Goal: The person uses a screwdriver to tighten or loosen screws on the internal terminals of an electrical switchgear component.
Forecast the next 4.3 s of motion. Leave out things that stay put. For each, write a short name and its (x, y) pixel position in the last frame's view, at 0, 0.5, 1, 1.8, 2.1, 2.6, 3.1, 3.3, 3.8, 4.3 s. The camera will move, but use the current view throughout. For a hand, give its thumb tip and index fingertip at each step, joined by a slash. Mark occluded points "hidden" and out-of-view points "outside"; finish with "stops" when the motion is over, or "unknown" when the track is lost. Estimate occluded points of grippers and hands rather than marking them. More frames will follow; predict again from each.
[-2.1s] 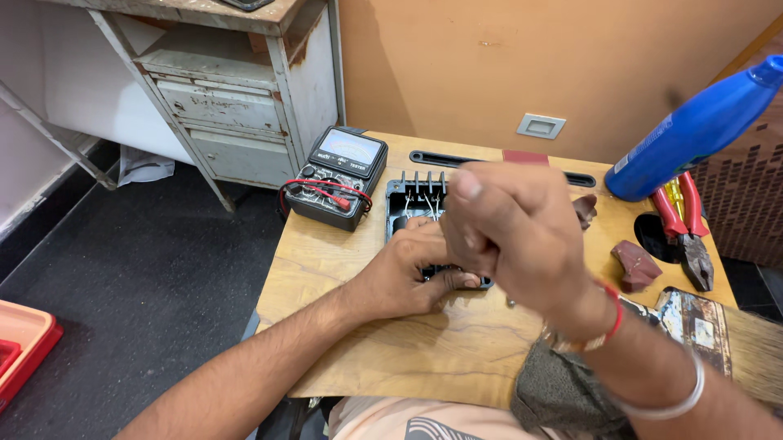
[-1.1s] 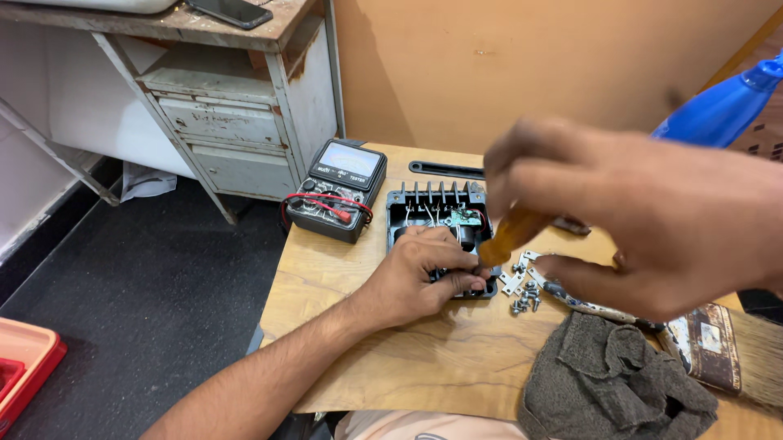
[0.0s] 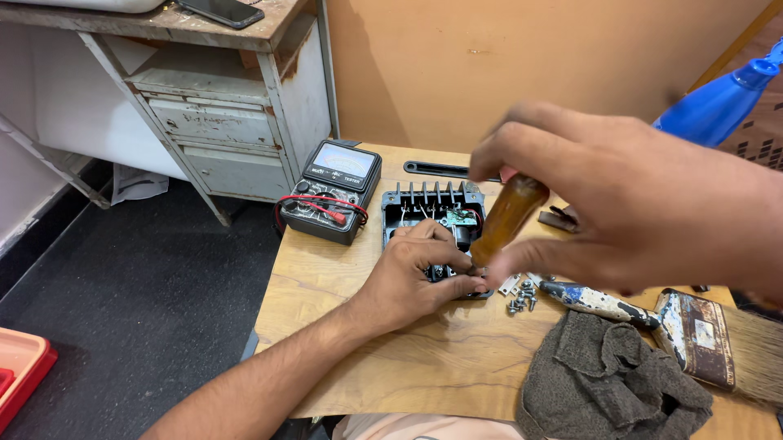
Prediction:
amber-handled screwdriver: (492, 240) (493, 235) (497, 249) (494, 221) (492, 244) (494, 244) (496, 248) (499, 262) (575, 277) (614, 251)
left hand: (479, 291)/(470, 271) (479, 287)/(474, 268) (478, 290)/(473, 271) (479, 284)/(472, 268) (476, 288)/(478, 273) (477, 290)/(477, 274) (480, 311)/(467, 286) (458, 323)/(456, 302) (454, 335)/(446, 310) (463, 337)/(463, 320)
right hand: (498, 269)/(484, 191) (495, 244)/(487, 173) (499, 234)/(492, 197) (501, 224)/(495, 162) (532, 235)/(495, 225) (524, 247)/(498, 237) (497, 253)/(485, 212) (497, 273)/(483, 229) (592, 285)/(604, 242) (674, 250)/(693, 205)

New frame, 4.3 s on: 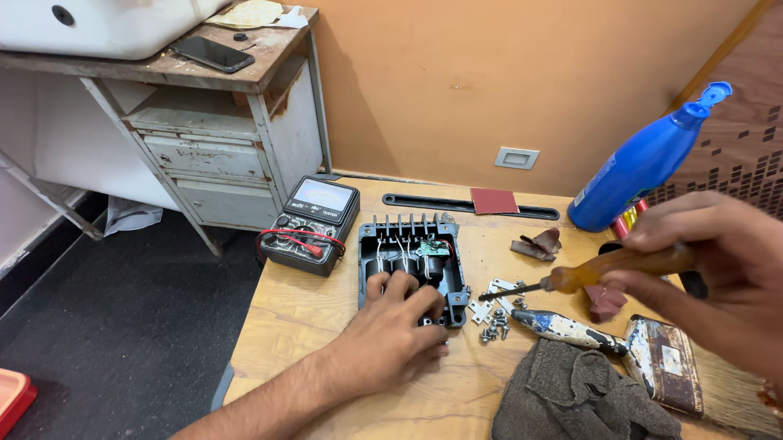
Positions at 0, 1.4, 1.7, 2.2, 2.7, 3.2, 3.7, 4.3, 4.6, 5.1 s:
amber-handled screwdriver: (575, 277) (491, 256) (483, 258) (427, 190) (465, 190) (453, 195) (443, 220) (432, 250) (424, 251) (432, 251)
left hand: (440, 360)/(441, 344) (417, 333)/(406, 253) (419, 332)/(407, 254) (425, 336)/(408, 256) (424, 337)/(409, 259) (425, 340)/(412, 261) (429, 331)/(417, 261) (434, 291)/(441, 279) (437, 291)/(434, 281) (439, 291)/(435, 280)
right hand: (628, 277)/(640, 236) (531, 242)/(548, 198) (515, 245)/(521, 198) (401, 181)/(406, 171) (439, 168)/(448, 177) (424, 181)/(436, 200) (443, 219)/(453, 254) (494, 211)/(434, 194) (460, 240)/(425, 178) (477, 227)/(430, 223)

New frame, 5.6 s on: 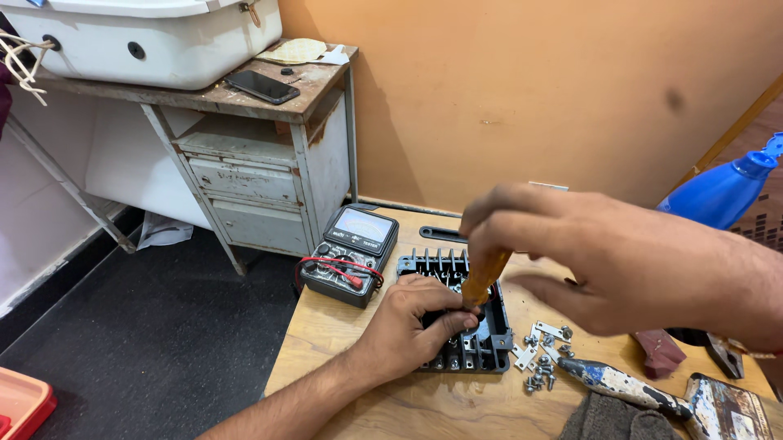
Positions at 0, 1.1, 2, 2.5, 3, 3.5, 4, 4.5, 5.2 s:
amber-handled screwdriver: (478, 285) (481, 281) (481, 284) (480, 277) (474, 280) (476, 274) (480, 278) (478, 293) (596, 251)
left hand: (475, 324)/(472, 312) (480, 328)/(467, 310) (480, 326)/(469, 309) (476, 320)/(466, 302) (475, 320)/(468, 306) (472, 313)/(471, 303) (462, 356)/(452, 319) (456, 348)/(449, 327) (462, 320)/(453, 316)
right hand: (504, 291)/(484, 262) (500, 264)/(505, 226) (496, 261)/(495, 233) (490, 252)/(498, 227) (483, 270)/(472, 255) (501, 261)/(468, 243) (481, 258)/(485, 224) (483, 287)/(469, 244) (643, 238)/(650, 203)

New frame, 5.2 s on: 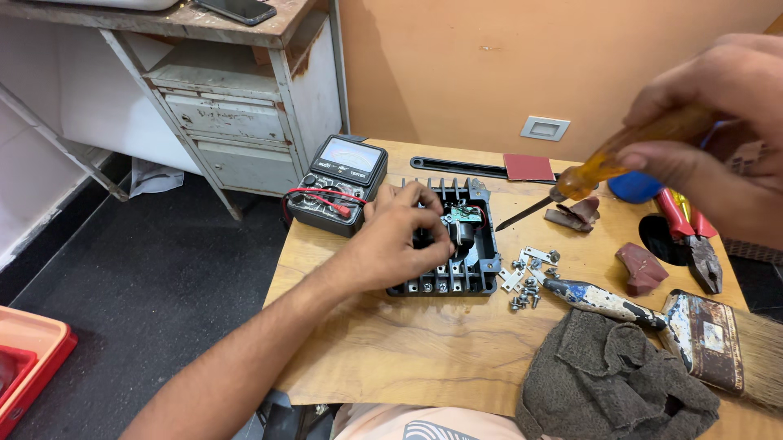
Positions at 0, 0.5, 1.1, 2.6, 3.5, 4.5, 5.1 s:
amber-handled screwdriver: (587, 175) (633, 173) (529, 199) (463, 235) (464, 229) (463, 223) (466, 229)
left hand: (450, 255)/(441, 252) (531, 263)/(532, 251) (440, 305)/(442, 258) (435, 297)/(439, 258) (439, 279)/(447, 243) (464, 273)/(456, 261) (465, 282)/(454, 263)
right hand: (637, 157)/(647, 118) (666, 156)/(685, 114) (565, 170)/(577, 108) (475, 214)/(465, 194) (454, 181)/(481, 165) (489, 237)/(472, 168) (469, 203)/(479, 163)

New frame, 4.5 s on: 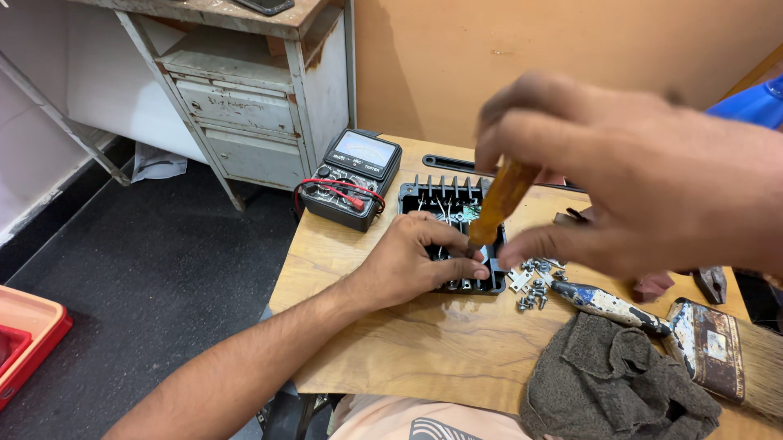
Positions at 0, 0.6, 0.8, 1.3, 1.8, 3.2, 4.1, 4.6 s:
amber-handled screwdriver: (488, 224) (488, 230) (481, 231) (477, 218) (489, 230) (493, 229) (584, 221) (665, 227)
small metal contact plate: hidden hidden hidden hidden hidden hidden (461, 294) (539, 268)
left hand: (480, 275)/(472, 262) (481, 283)/(470, 264) (474, 274)/(471, 262) (476, 278)/(472, 265) (476, 281)/(467, 263) (476, 310)/(462, 267) (464, 314)/(453, 292) (541, 275)/(536, 257)
right hand: (515, 238)/(500, 171) (493, 205)/(504, 166) (512, 217)/(478, 199) (485, 217)/(486, 160) (501, 205)/(510, 180) (495, 215)/(496, 190) (650, 211)/(634, 190) (722, 208)/(752, 159)

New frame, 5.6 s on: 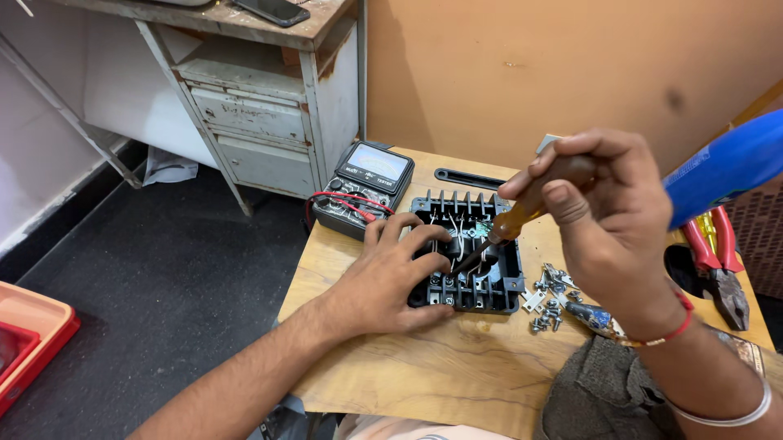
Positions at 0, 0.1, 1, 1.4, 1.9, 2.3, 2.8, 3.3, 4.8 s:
amber-handled screwdriver: (511, 221) (507, 222) (469, 253) (475, 232) (488, 230) (473, 221) (480, 225) (475, 220) (474, 207)
left hand: (445, 318)/(443, 274) (446, 319)/(442, 273) (449, 317)/(447, 272) (461, 287)/(462, 254) (481, 270)/(481, 252) (472, 269)/(471, 254) (475, 269)/(469, 257) (470, 263)/(471, 259) (470, 260)/(473, 251)
right hand: (552, 187)/(565, 156) (541, 190)/(555, 161) (481, 158)/(481, 203) (472, 175)/(487, 180) (512, 199)/(521, 172) (491, 203)/(496, 161) (467, 188)/(476, 167) (503, 212)/(469, 182) (471, 213)/(487, 156)

